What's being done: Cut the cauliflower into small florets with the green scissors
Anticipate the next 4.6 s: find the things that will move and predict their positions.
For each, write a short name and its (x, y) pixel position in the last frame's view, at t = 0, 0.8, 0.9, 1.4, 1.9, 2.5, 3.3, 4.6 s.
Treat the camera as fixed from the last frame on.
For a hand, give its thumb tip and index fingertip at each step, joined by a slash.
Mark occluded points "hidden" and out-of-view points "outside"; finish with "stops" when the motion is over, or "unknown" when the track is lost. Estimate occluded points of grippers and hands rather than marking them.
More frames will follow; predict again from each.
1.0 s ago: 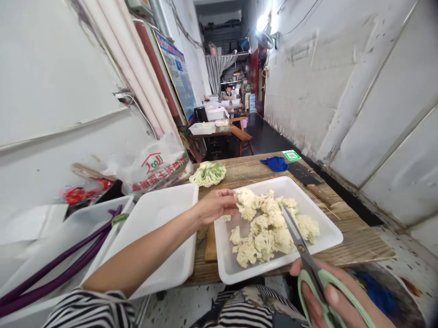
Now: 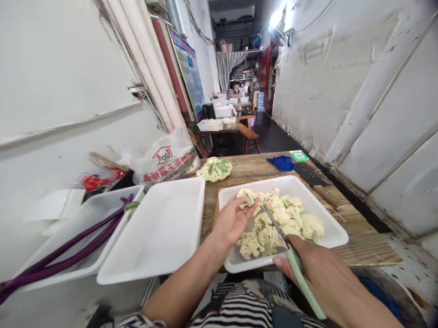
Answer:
green-handled scissors: (292, 255) (293, 253) (294, 251) (291, 247) (295, 250) (294, 256) (297, 255) (301, 259)
cauliflower floret with pale green stems: (246, 197) (253, 194) (254, 194) (250, 191) (253, 199) (254, 198) (252, 196) (262, 204)
left hand: (247, 199)/(243, 194) (252, 196)/(247, 192) (251, 196)/(245, 192) (249, 195)/(241, 190) (254, 197)/(247, 192) (254, 198)/(247, 194) (245, 191)/(245, 195) (265, 205)/(258, 204)
right hand: (279, 254)/(285, 254) (278, 251)/(286, 255) (279, 256)/(286, 259) (278, 257)/(283, 261) (282, 256)/(284, 256) (279, 260)/(283, 263) (284, 260)/(285, 259) (286, 257)/(295, 260)

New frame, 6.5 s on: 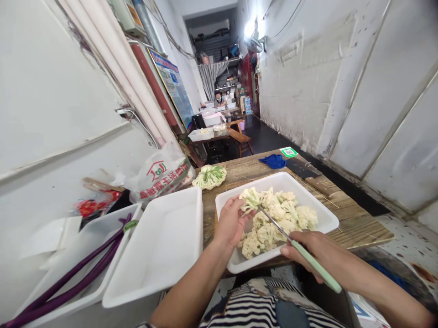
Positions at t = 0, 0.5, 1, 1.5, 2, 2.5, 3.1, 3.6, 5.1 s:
green-handled scissors: (293, 243) (289, 208) (306, 205) (303, 207) (255, 194) (269, 217) (273, 241) (272, 238) (279, 246)
cauliflower floret with pale green stems: (250, 199) (267, 204) (260, 205) (264, 213) (250, 215) (229, 201) (233, 196) (238, 197) (243, 199)
small cauliflower piece with green stalk: hidden hidden (288, 193) (287, 196) (248, 193) hidden hidden hidden hidden
left hand: (248, 199)/(245, 197) (268, 211)/(262, 197) (263, 211)/(261, 196) (269, 220)/(268, 207) (254, 221)/(257, 207) (228, 201)/(225, 197) (232, 196)/(228, 200) (237, 198)/(234, 200) (240, 201)/(238, 201)
right hand: (281, 254)/(301, 263) (271, 212)/(287, 219) (290, 196)/(302, 213) (287, 197)/(299, 213) (245, 189)/(248, 190) (258, 209)/(262, 229) (262, 239)/(277, 263) (261, 236)/(275, 262) (268, 244)/(282, 272)

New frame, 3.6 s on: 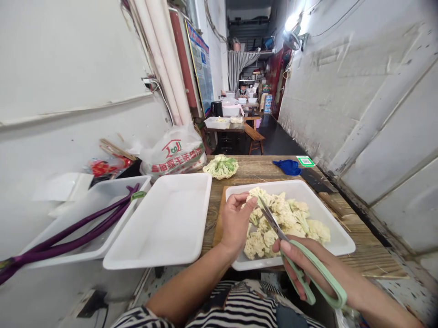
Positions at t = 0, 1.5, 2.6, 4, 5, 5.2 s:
green-handled scissors: (290, 248) (296, 258) (298, 254) (293, 244) (291, 208) (286, 205)
cauliflower floret with pale green stems: (255, 196) (261, 199) (263, 203) (260, 202) (270, 205) (266, 206)
left hand: (255, 197)/(249, 198) (258, 200)/(254, 200) (259, 201)/(255, 201) (258, 201)/(254, 200) (264, 201)/(256, 202) (266, 206)/(255, 207)
right hand: (280, 243)/(287, 272) (287, 253)/(294, 286) (281, 245)/(285, 271) (283, 231)/(279, 256) (273, 212)/(279, 211) (268, 209)/(274, 202)

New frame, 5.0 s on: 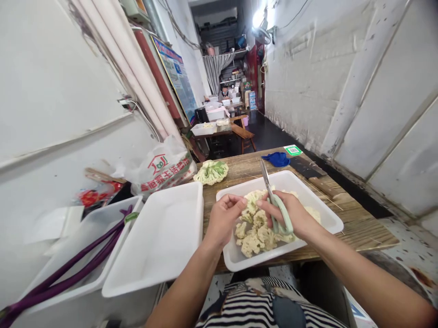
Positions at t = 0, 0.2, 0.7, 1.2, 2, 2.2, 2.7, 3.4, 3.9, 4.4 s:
green-handled scissors: (273, 200) (270, 198) (278, 187) (278, 188) (311, 212) (313, 214) (301, 204) (259, 199) (254, 202) (258, 207)
cauliflower floret with pale green stems: (254, 201) (252, 203) (240, 202) (240, 203) hidden hidden hidden hidden hidden hidden
cauliflower floret with white stems: hidden hidden hidden hidden (262, 197) (263, 197) (253, 186) (239, 198) (236, 197) (230, 195)
left hand: (247, 199)/(242, 201) (250, 204)/(242, 206) (237, 198)/(235, 201) (239, 202)/(241, 199) (262, 201)/(260, 194) (260, 205)/(263, 195) (256, 189)/(256, 182) (245, 204)/(236, 190) (235, 201)/(229, 189) (227, 195)/(227, 187)
right hand: (256, 207)/(264, 206) (253, 206)/(259, 198) (263, 185)/(266, 188) (262, 192)/(268, 196) (295, 215)/(294, 210) (298, 216)/(295, 211) (284, 206)/(286, 204) (246, 206)/(250, 196) (244, 208)/(246, 205) (243, 210)/(246, 210)

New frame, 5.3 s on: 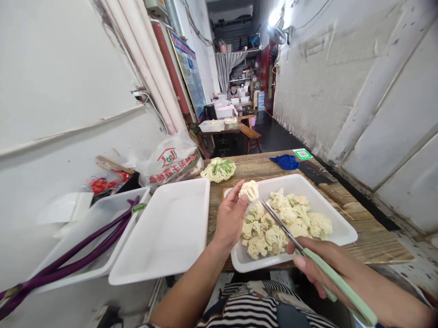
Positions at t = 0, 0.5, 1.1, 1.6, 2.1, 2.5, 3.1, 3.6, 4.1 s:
green-handled scissors: (305, 254) (298, 249) (294, 248) (288, 246) (301, 214) (299, 201) (287, 200) (284, 199) (293, 194)
cauliflower floret with white stems: (249, 190) (250, 192) (255, 194) (255, 196) (268, 203) (273, 203) (265, 205) (265, 204) (247, 200)
left hand: (247, 193)/(244, 180) (249, 195)/(244, 182) (254, 200)/(249, 185) (253, 197)/(251, 188) (263, 200)/(262, 193) (281, 214)/(270, 195) (264, 214)/(265, 196) (263, 210)/(264, 194) (249, 206)/(253, 190)
right hand: (294, 259)/(299, 270) (284, 258)/(293, 265) (280, 252)/(290, 261) (271, 248)/(294, 263) (282, 215)/(291, 219) (276, 208)/(287, 199) (267, 208)/(277, 199) (265, 211)/(274, 199) (272, 205)/(281, 194)

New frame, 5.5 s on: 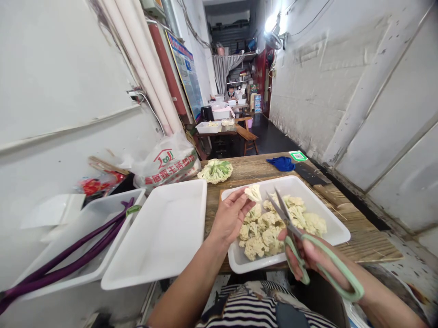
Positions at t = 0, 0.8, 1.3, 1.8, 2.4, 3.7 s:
green-handled scissors: (301, 243) (294, 247) (293, 247) (302, 207) (288, 197) (285, 195)
cauliflower floret with white stems: (253, 192) (257, 196) (260, 200) (262, 194) (266, 199) (241, 201)
left hand: (249, 193)/(248, 189) (252, 196)/(253, 189) (257, 199)/(257, 194) (257, 192)/(257, 186) (269, 206)/(261, 193) (236, 202)/(241, 192)
right hand: (301, 237)/(282, 240) (280, 258)/(292, 265) (273, 249)/(294, 263) (282, 216)/(290, 206) (268, 206)/(278, 196) (275, 199)/(281, 191)

